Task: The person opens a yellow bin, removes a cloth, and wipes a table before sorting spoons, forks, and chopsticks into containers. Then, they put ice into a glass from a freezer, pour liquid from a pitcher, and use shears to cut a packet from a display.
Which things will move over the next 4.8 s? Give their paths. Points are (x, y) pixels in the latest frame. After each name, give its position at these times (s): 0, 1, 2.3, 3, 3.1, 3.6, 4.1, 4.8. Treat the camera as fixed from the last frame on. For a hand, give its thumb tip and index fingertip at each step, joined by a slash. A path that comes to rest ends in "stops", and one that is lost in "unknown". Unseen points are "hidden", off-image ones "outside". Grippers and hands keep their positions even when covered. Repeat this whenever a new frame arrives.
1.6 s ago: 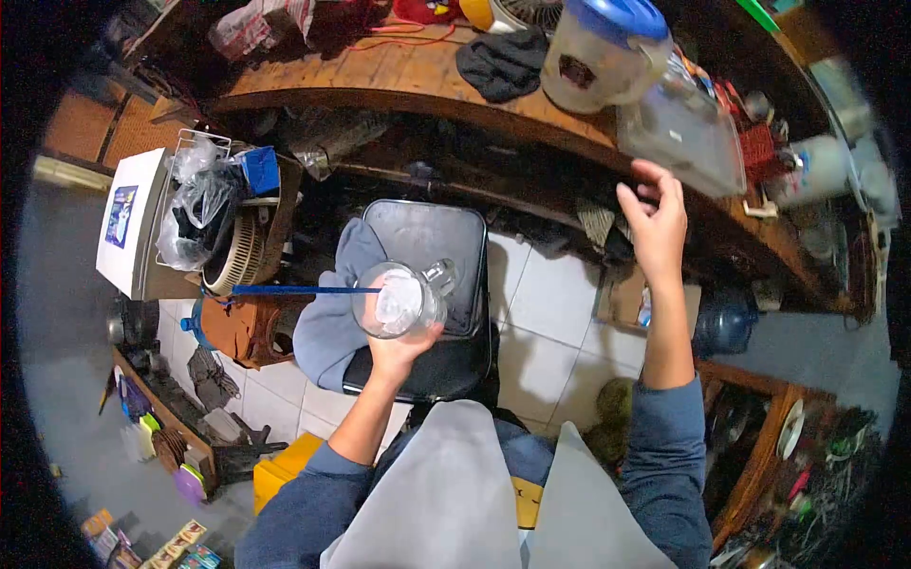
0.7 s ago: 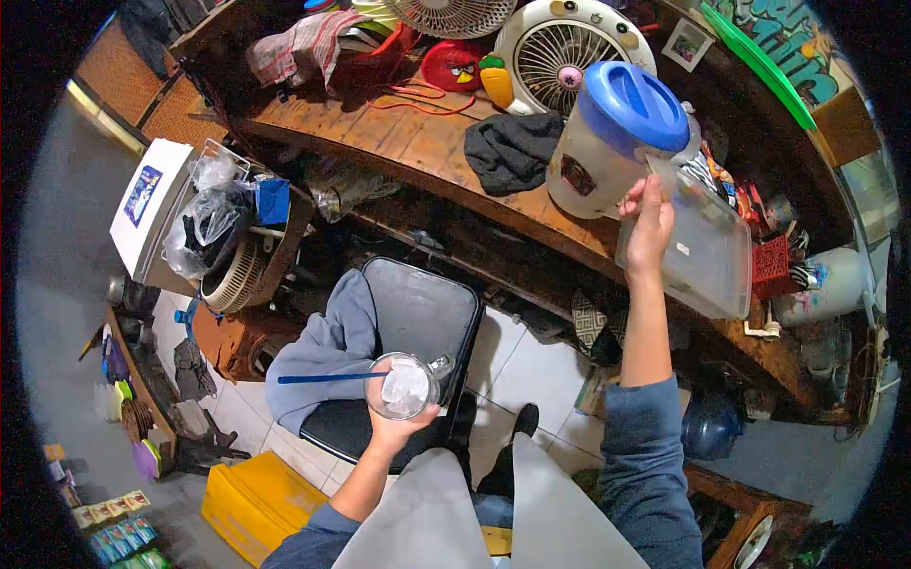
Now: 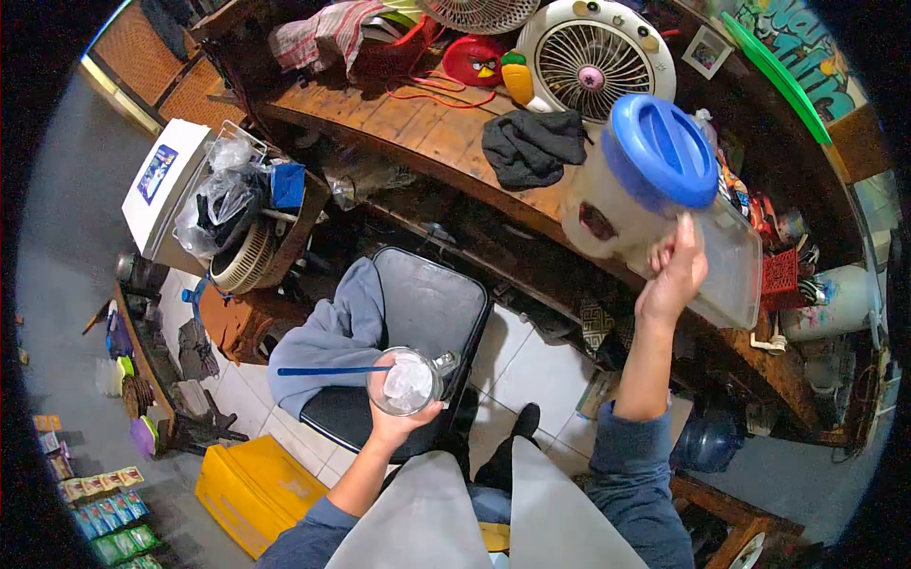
glass mug with ice and blue straw: (406, 383) hidden (447, 366) (453, 376) (453, 374) (443, 378) (442, 379) (450, 366)
plastic pitcher with blue lid: (636, 178) (618, 320) (535, 384) (539, 408) (541, 407) (524, 403) (524, 406) (545, 419)
right hand: (687, 217)/(670, 230) (697, 384)/(675, 397) (570, 410)/(596, 422) (570, 439)/(602, 448) (573, 437)/(602, 445) (551, 437)/(592, 444) (560, 433)/(590, 451) (569, 441)/(603, 449)

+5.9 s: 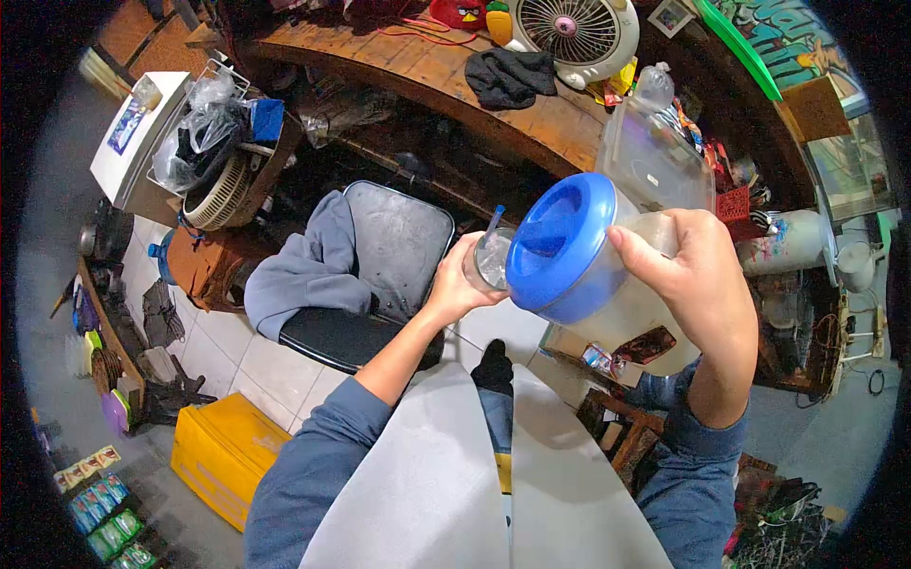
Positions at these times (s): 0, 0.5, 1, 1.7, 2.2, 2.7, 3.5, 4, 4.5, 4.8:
glass mug with ice and blue straw: (490, 260) (499, 257) (498, 260) (492, 261) (486, 258) (483, 248) (460, 127) (446, 36) (439, 30) (447, 26)
plastic pitcher with blue lid: (598, 273) (610, 278) (608, 280) (600, 287) (592, 278) (582, 253) (586, 143) (603, 76) (595, 60) (596, 61)
left hand: (509, 292)/(491, 238) (517, 292)/(502, 235) (514, 293)/(502, 238) (513, 297)/(499, 241) (504, 291)/(489, 239) (502, 283)/(486, 231) (487, 166)/(459, 121) (472, 51)/(439, 29) (465, 46)/(430, 25) (469, 46)/(431, 24)
right hand: (617, 239)/(642, 255) (629, 247)/(650, 264) (627, 255)/(650, 270) (623, 266)/(647, 279) (612, 256)/(639, 269) (599, 231)/(632, 246) (680, 166)/(654, 187) (638, 101)/(620, 110) (615, 78)/(605, 87) (608, 79)/(601, 85)

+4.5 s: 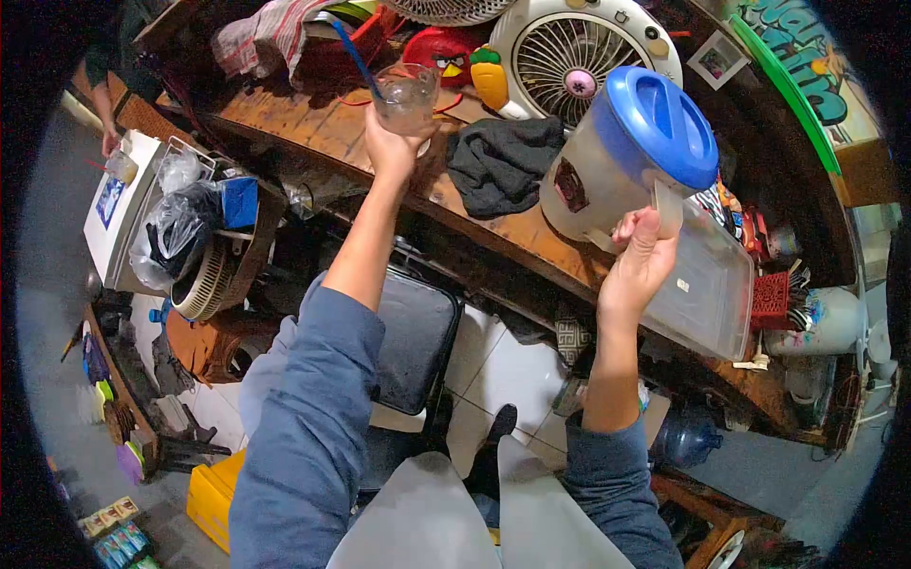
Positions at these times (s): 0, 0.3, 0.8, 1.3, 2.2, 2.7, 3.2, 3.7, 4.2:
black shears: hidden hidden hidden hidden hidden (159, 102) (68, 293) outside outside
left hand: (443, 123)/(394, 94) (449, 120)/(397, 92) (389, 353)/(351, 325) (370, 478)/(340, 466) (186, 94)/(155, 93) (166, 105)/(152, 103) (78, 288)/(63, 287) outside outside
right hand: (657, 212)/(638, 214) (646, 211)/(633, 206) (609, 218)/(613, 208) (550, 335)/(585, 301) (298, 305)/(300, 298) (299, 301)/(298, 296) (271, 347)/(267, 345) outside outside

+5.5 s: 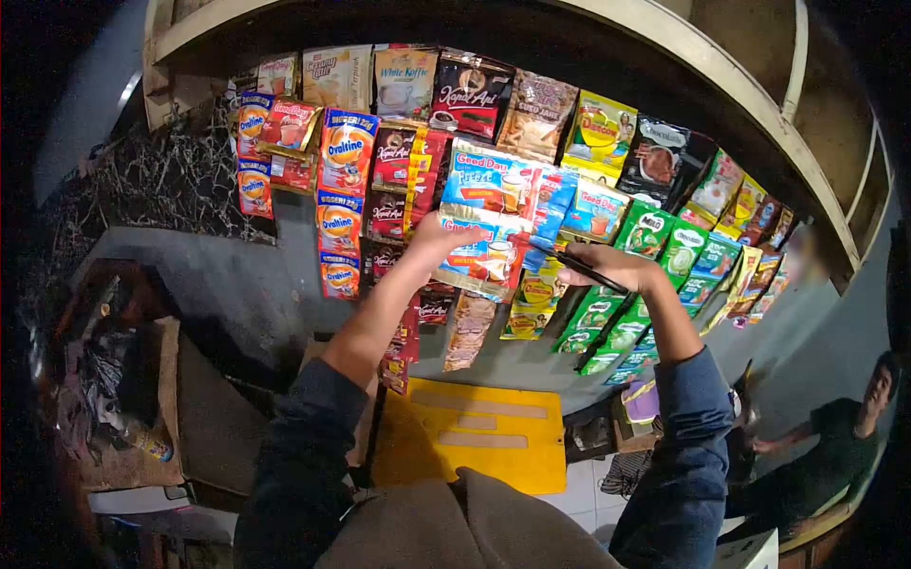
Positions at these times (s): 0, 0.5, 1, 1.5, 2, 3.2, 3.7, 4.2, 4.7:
black shears: (576, 265) (546, 246) (517, 244) (500, 246) (495, 244) (488, 275) (480, 436) outside hidden
blue and red Good Day drink packet: (480, 256) (468, 251) (450, 248) (446, 253) (441, 260) (400, 328) (393, 446) (377, 530) hidden
left hand: (485, 234)/(482, 217) (485, 239)/(480, 221) (470, 234)/(469, 219) (466, 237)/(469, 223) (471, 245)/(473, 229) (446, 319)/(463, 293) (403, 439)/(429, 414) (389, 501)/(415, 485) outside
right hand: (556, 276)/(564, 272) (536, 266)/(561, 257) (506, 262)/(533, 254) (492, 267)/(519, 255) (485, 264)/(521, 252) (487, 288)/(511, 278) (466, 448)/(485, 443) outside unknown

